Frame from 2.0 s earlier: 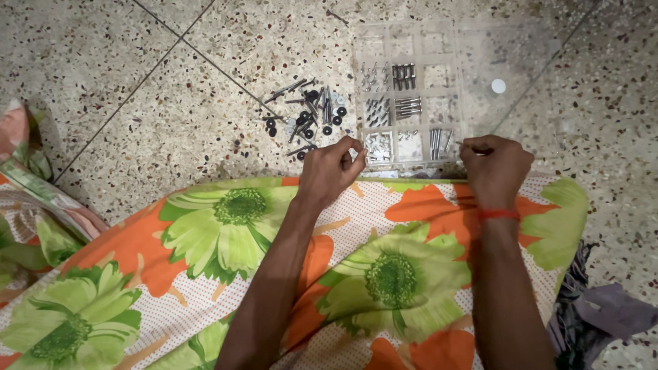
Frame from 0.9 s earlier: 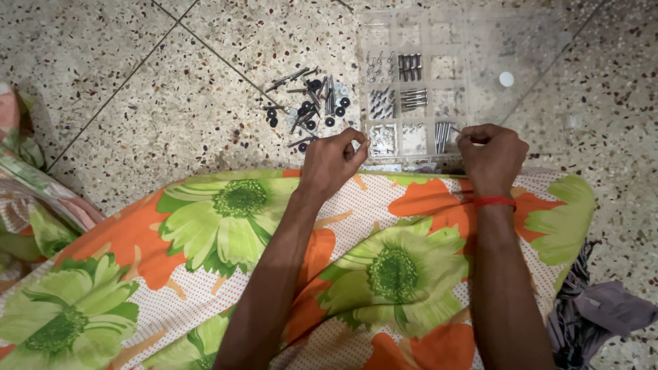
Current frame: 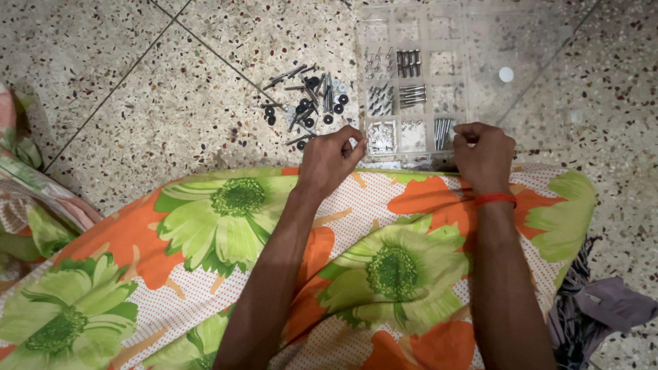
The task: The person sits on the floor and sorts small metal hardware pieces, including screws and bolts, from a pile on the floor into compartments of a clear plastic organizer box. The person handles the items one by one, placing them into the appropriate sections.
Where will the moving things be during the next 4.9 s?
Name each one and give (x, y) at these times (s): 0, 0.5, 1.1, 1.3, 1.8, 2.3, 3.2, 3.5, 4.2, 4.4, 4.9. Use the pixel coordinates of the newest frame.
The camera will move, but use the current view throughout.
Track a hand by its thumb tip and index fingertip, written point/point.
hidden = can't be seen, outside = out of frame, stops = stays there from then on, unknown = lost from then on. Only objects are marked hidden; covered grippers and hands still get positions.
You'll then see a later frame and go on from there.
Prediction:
thin silver nail: hidden hidden hidden hidden hidden (338, 142) (368, 148) stops
left hand: (363, 143)/(359, 137) (363, 143)/(360, 137) (327, 111)/(328, 124) (306, 108)/(315, 123) (321, 151)/(313, 147) (341, 149)/(340, 140) (351, 130)/(352, 129) (345, 124)/(332, 105) (326, 128)/(320, 120) (326, 128)/(322, 122) (322, 128)/(318, 128)
right hand: (459, 134)/(458, 126) (462, 141)/(459, 123) (461, 137)/(458, 127) (463, 131)/(462, 123) (385, 155)/(376, 147) (369, 160)/(366, 150) stops

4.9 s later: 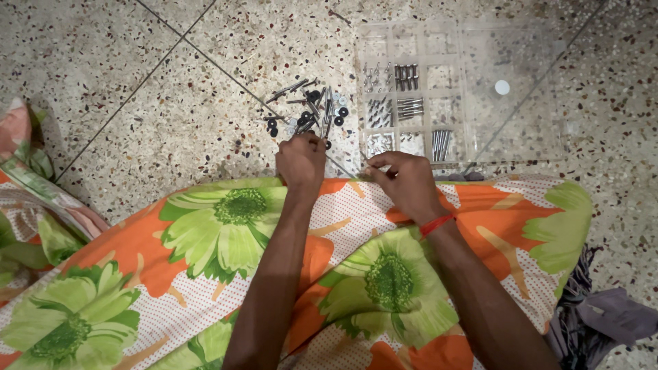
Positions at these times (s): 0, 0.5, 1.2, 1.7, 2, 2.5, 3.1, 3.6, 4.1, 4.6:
thin silver nail: (367, 163) (380, 152) (383, 149) (382, 150) (381, 154) (375, 152) (376, 154) (457, 135) (462, 141) (459, 134)
thin silver nail: hidden hidden (365, 150) (370, 162) (371, 159) (367, 149) (357, 148) stops
left hand: (322, 141)/(319, 142) (318, 143)/(313, 146) (358, 156)/(361, 154) (366, 172)/(369, 170) (369, 165)/(368, 160) (363, 154)/(363, 139) (352, 146)/(351, 133) stops
right hand: (368, 172)/(369, 162) (385, 161)/(387, 152) (384, 154)/(385, 142) (383, 158)/(380, 144) (388, 153)/(384, 149) (383, 157)/(381, 149) (380, 161)/(383, 157) (461, 142)/(467, 146) (465, 151)/(476, 151) (467, 142)/(474, 144)

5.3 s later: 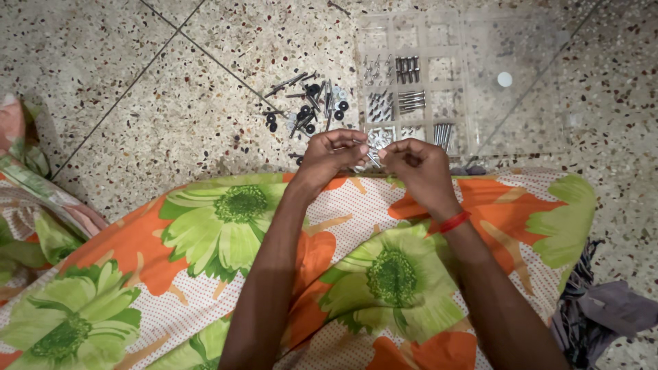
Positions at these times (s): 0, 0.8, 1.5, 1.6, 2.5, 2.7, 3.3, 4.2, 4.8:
thin silver nail: (375, 158) (438, 136) (452, 144) (452, 144) (451, 142) (450, 140) (448, 138) hidden hidden
thin silver nail: (368, 147) (364, 132) (363, 133) (364, 133) (365, 135) (365, 135) (365, 135) (393, 151) (377, 162)
left hand: (363, 152)/(365, 139) (351, 138)/(353, 130) (352, 139)/(353, 131) (352, 139)/(353, 131) (355, 140)/(354, 132) (356, 141)/(355, 133) (356, 141)/(359, 132) (368, 163)/(369, 154) (375, 174)/(375, 165)
right hand: (383, 155)/(385, 153) (442, 141)/(443, 133) (457, 150)/(464, 139) (456, 149)/(463, 140) (463, 141)/(469, 125) (461, 137)/(466, 121) (463, 133)/(461, 123) (388, 157)/(391, 147) (379, 160)/(376, 158)

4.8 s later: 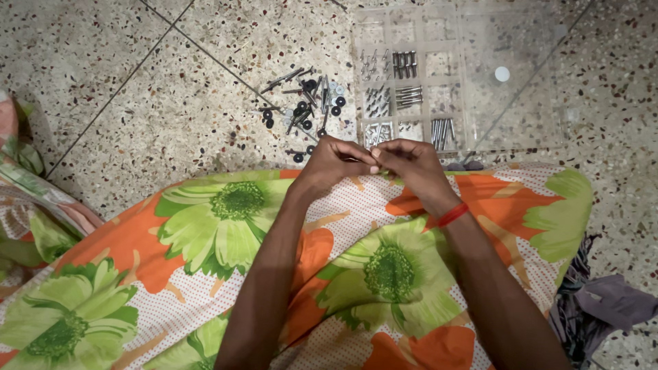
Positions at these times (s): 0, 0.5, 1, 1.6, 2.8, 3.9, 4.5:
thin silver nail: (376, 157) (463, 129) (458, 135) (456, 133) (453, 135) hidden hidden
left hand: (374, 170)/(374, 161) (372, 156)/(371, 148) (373, 152)/(373, 146) (373, 152)/(373, 147) (364, 144)/(365, 138) (365, 145)/(365, 139) (360, 141)/(361, 138)
right hand: (379, 156)/(376, 153) (469, 137)/(473, 132) (463, 140)/(470, 135) (463, 139)/(468, 134) (477, 142)/(461, 137) (468, 147)/(457, 132) (469, 140)/(459, 127)

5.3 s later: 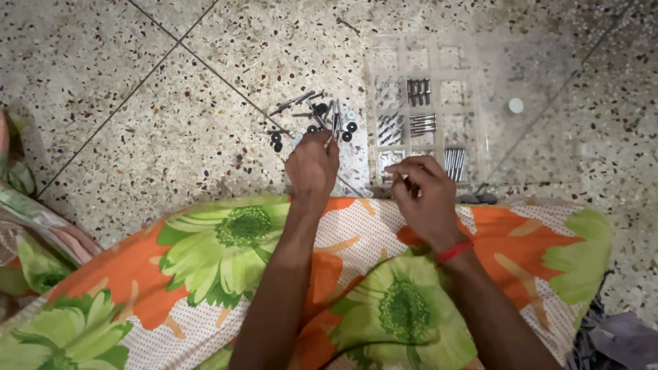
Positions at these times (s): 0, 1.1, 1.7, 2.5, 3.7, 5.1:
thin silver nail: hidden hidden hidden (350, 160) (486, 160) (477, 158)
thin silver nail: hidden hidden hidden hidden (369, 148) (385, 139)
left hand: (333, 141)/(329, 134) (325, 142)/(322, 140) (322, 137)/(316, 137) (350, 161)/(344, 167) (364, 145)/(369, 146) (379, 151)/(381, 146)
right hand: (399, 179)/(390, 168) (400, 179)/(391, 167) (400, 180)/(392, 168) (398, 175)/(391, 163) (501, 155)/(507, 146) (487, 152)/(491, 147)

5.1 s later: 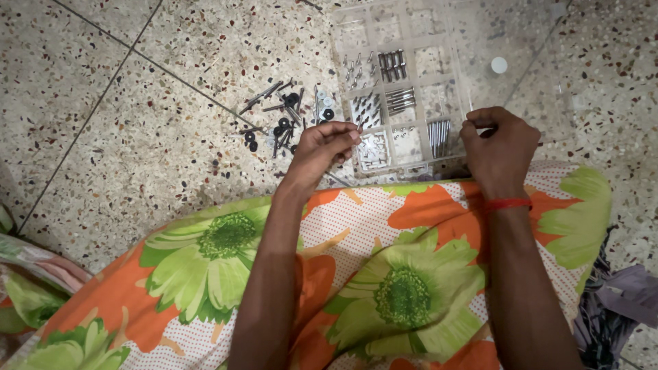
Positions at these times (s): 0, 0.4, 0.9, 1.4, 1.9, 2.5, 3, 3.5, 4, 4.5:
thin silver nail: (361, 124) (361, 124) (362, 125) (369, 137) (384, 159) (479, 111) (477, 118) (464, 124) (461, 127) (458, 128)
left hand: (356, 138)/(359, 132) (357, 138)/(359, 131) (357, 137)/(360, 131) (365, 147)/(368, 138) (379, 171)/(381, 157) (371, 150)/(375, 138) stops
right hand: (468, 124)/(473, 118) (469, 124)/(469, 117) (470, 127)/(465, 114) (449, 125)/(448, 116) (395, 157)/(394, 152) (487, 108)/(494, 108) (487, 116)/(486, 108) (475, 125)/(481, 118) (471, 125)/(477, 119) (467, 128)/(471, 120)

